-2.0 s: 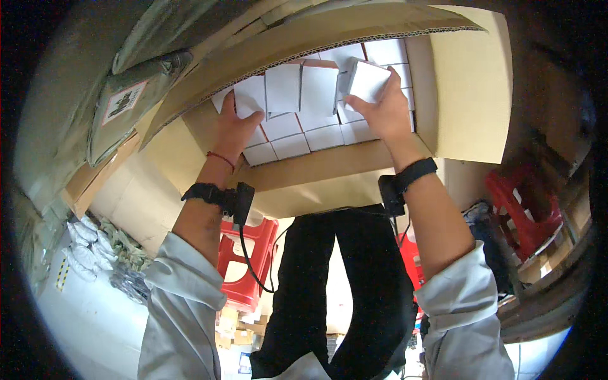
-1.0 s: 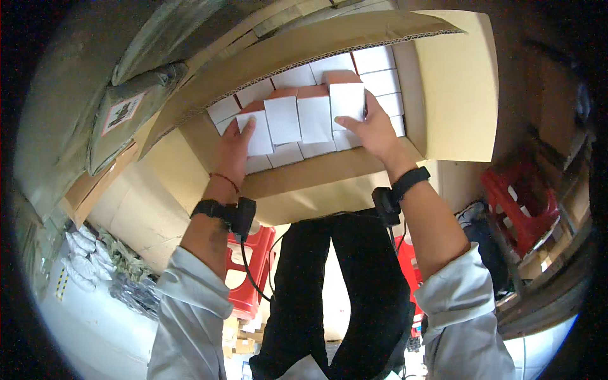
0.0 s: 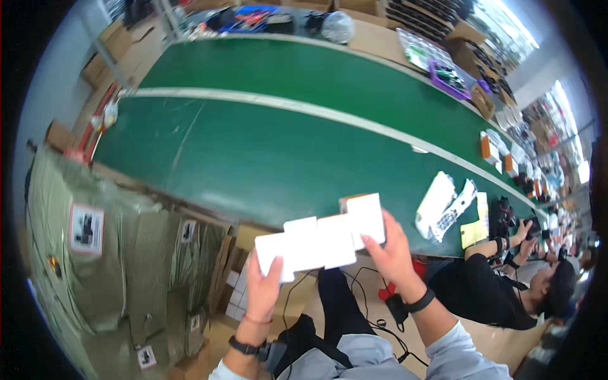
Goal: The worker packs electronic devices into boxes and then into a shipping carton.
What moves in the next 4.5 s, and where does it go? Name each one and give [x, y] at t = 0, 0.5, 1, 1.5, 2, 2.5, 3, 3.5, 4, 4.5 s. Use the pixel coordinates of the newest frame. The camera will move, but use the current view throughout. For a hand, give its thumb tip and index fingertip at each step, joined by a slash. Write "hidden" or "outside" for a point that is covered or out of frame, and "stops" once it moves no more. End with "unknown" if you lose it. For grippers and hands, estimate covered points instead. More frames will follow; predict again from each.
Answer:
row of four white-and-orange boxes: [320, 240] [394, 147] stops
single white-and-orange speaker box: hidden hidden hidden hidden [251, 297] [326, 145] [355, 125] stops
left hand: [281, 260]/[276, 245] [367, 139]/[350, 134] [275, 319]/[269, 315] [300, 365]/[281, 364] [308, 355]/[290, 354] [305, 343]/[293, 346] [310, 333]/[303, 335] [240, 332]/[239, 332] [248, 265]/[236, 260] [256, 266]/[242, 261]
right hand: [364, 238]/[379, 208] [419, 162]/[422, 161] [296, 310]/[290, 303] [231, 284]/[230, 271] [258, 309]/[250, 278] [341, 158]/[326, 109] [360, 118]/[352, 87] [269, 294]/[269, 290] [272, 276]/[287, 275] [269, 283]/[284, 278]

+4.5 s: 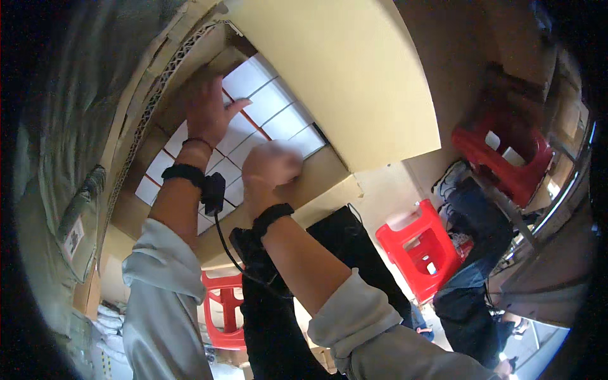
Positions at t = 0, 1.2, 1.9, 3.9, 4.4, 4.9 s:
block of eight white-and-orange boxes: [258, 122] [251, 122] [247, 122] outside [580, 247] hidden
left hand: [247, 100]/[220, 76] [250, 92]/[220, 63] [240, 89]/[215, 70] unknown
right hand: [256, 150]/[291, 152] [265, 153]/[297, 157] [256, 157]/[290, 154] [493, 371]/[484, 354] [576, 263]/[564, 246] [459, 370]/[467, 368]

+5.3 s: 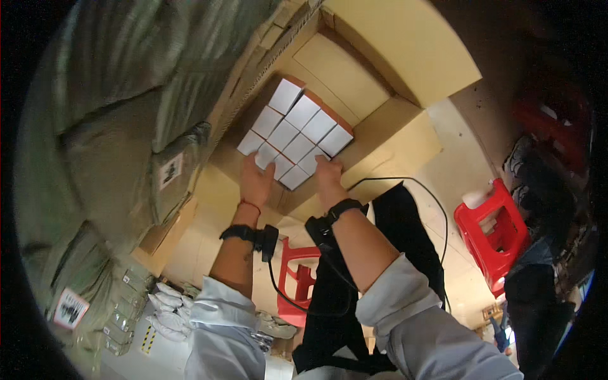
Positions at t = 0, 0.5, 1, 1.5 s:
block of twelve white-and-orange boxes: [293, 135] [284, 109] [299, 99] [317, 101]
left hand: [273, 164]/[258, 150] [277, 107]/[266, 94] [283, 117]/[266, 97] [287, 119]/[273, 98]
right hand: [313, 152]/[324, 155] [291, 149]/[320, 157] [295, 148]/[323, 160] [306, 145]/[331, 154]

